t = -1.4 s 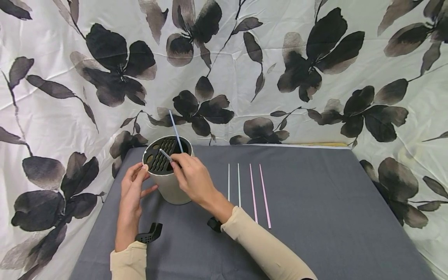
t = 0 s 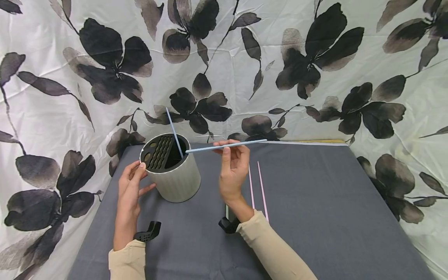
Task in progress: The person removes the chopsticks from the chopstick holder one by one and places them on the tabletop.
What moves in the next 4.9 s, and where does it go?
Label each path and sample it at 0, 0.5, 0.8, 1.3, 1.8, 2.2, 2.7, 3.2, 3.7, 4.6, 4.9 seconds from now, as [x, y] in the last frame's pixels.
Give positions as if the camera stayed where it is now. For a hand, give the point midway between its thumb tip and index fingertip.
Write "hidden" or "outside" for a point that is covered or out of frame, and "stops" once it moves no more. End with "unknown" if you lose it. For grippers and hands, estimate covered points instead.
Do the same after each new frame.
blue chopstick: [226, 146] [244, 146] [245, 151] [251, 172] [265, 186] [273, 192] [275, 195] stops
right hand: [232, 144] [250, 143] [253, 144] [258, 160] [270, 174] [278, 181] [279, 182] [279, 182] [267, 167] [204, 138] [190, 134]

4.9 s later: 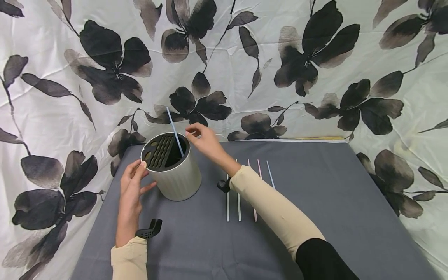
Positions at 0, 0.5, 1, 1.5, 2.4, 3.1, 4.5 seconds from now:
blue chopstick: [177, 138] [176, 137] [177, 138] [178, 134] [190, 107] [228, 124] [282, 180]
right hand: [190, 132] [177, 135] [179, 134] [178, 130] [193, 99] [230, 111] [284, 165]

